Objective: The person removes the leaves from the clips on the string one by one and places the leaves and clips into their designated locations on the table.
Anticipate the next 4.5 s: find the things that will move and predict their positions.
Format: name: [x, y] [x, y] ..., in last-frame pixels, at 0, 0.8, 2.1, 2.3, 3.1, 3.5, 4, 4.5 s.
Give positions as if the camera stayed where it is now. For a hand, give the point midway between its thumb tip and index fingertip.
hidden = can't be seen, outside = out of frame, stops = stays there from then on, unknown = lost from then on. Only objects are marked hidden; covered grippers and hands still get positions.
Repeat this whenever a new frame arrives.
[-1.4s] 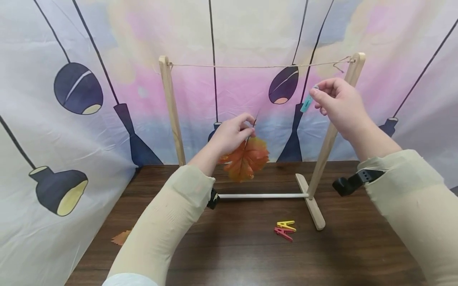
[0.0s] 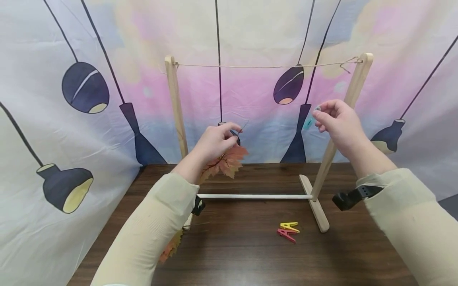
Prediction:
orange maple leaf: [225, 162] [215, 168] [184, 192] [180, 197] [174, 207] [172, 209] [164, 206] [159, 207]
light blue clothespin: [310, 123] [304, 131] [303, 143] [302, 145] [300, 154] [301, 158] [300, 163] [299, 170]
left hand: [233, 134] [224, 151] [213, 164] [209, 167] [198, 176] [198, 175] [194, 183] [194, 191]
right hand: [310, 110] [306, 119] [303, 134] [302, 136] [300, 145] [301, 150] [299, 157] [299, 164]

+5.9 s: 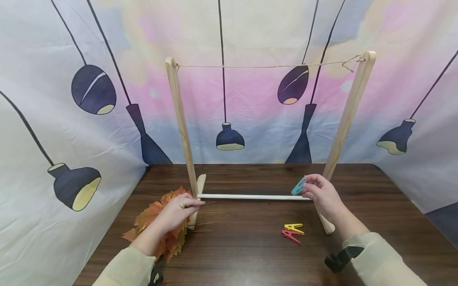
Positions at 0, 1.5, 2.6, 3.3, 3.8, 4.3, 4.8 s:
orange maple leaf: [161, 215] [158, 225] [153, 228] stops
light blue clothespin: [298, 187] [297, 198] [296, 207] [296, 213] [294, 215] [291, 216] [289, 218]
left hand: [195, 206] [191, 216] [190, 220] stops
right hand: [298, 182] [296, 193] [295, 205] [296, 211] [294, 213] [292, 217] [292, 220]

